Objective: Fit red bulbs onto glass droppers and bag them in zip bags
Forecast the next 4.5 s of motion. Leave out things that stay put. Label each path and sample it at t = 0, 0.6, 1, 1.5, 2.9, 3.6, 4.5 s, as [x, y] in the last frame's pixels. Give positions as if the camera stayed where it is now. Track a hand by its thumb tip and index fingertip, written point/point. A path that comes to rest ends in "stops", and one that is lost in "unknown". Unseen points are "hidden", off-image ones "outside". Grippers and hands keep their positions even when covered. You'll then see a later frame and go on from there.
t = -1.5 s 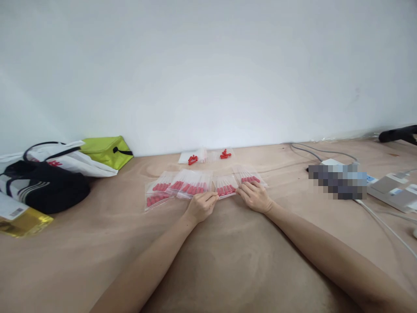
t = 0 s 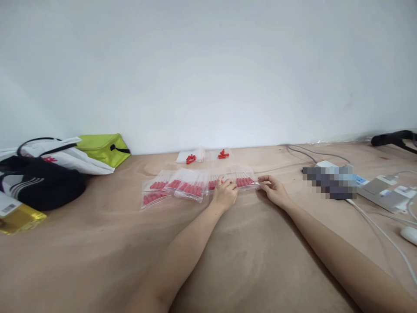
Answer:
left hand: [237, 190]/[238, 192] [235, 189]/[236, 190] [234, 187]/[234, 190] [235, 187]/[235, 189] [231, 186]/[231, 188] [238, 187]/[238, 190] [234, 185]/[232, 189]
right hand: [261, 185]/[258, 181] [256, 187]/[252, 188] [241, 190]/[240, 189] [237, 187]/[236, 187] [249, 187]/[247, 188] [243, 188]/[240, 189] [254, 187]/[248, 188]

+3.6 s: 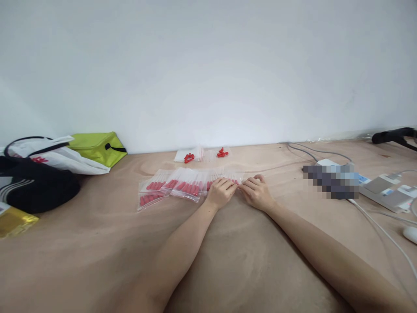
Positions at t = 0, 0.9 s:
right hand: [242, 188]/[240, 189] [253, 187]/[248, 188]

